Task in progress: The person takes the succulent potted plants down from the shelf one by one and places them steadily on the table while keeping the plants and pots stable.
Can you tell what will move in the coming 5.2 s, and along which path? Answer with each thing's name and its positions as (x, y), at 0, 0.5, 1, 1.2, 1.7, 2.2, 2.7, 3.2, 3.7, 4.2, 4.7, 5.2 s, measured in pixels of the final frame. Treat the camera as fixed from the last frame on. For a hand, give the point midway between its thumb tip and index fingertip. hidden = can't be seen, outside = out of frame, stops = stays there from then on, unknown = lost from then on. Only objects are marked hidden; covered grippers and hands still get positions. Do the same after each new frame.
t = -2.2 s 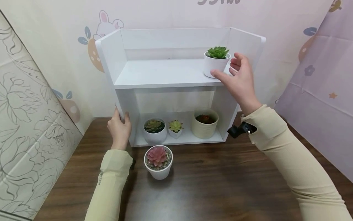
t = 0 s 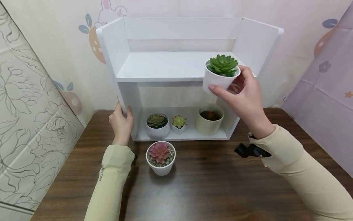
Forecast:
bright green succulent in white tapered pot: (221, 76) (218, 88) (214, 98) (213, 101) (207, 114) (206, 117) (204, 122) (200, 132) (197, 139) (194, 145) (192, 149) (190, 151)
right hand: (225, 77) (223, 90) (220, 99) (219, 104) (213, 115) (212, 119) (210, 125) (205, 133) (202, 140) (198, 145) (197, 149) (194, 152)

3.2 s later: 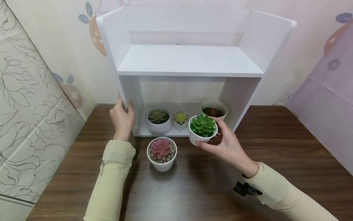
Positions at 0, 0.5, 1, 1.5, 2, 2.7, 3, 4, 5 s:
bright green succulent in white tapered pot: (202, 130) (199, 137) (196, 143) (194, 146) (192, 148) (189, 150) (189, 151) (190, 154) (190, 155)
right hand: (208, 131) (204, 138) (201, 143) (199, 147) (196, 150) (194, 151) (194, 152) (195, 154) (194, 156)

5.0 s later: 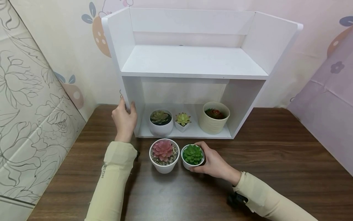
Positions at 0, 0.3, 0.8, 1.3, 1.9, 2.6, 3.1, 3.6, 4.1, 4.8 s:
right hand: (197, 158) (197, 159) (198, 155) (198, 153) (191, 143) (182, 129) (178, 123) (174, 120) (172, 119) (169, 119)

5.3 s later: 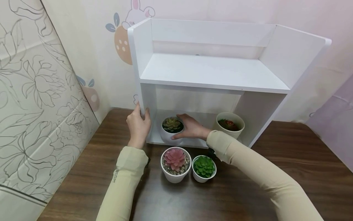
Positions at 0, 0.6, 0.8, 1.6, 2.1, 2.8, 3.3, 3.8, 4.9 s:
olive succulent in round white bowl pot: (173, 129) (172, 130) (173, 129) (179, 127) (186, 128) (195, 131) (200, 133) (205, 136) (215, 141)
right hand: (180, 126) (179, 127) (179, 127) (185, 125) (193, 126) (202, 130) (208, 132) (214, 135) (224, 140)

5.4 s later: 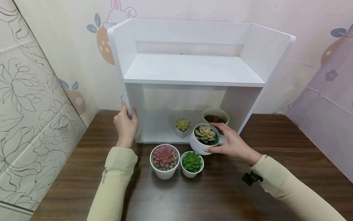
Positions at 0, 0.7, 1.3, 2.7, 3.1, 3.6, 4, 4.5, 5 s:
olive succulent in round white bowl pot: (205, 138) (210, 144) (214, 151) (216, 155) stops
right hand: (214, 137) (218, 142) (222, 150) (224, 154) (225, 153) (223, 144) (214, 135) (202, 132) (196, 131)

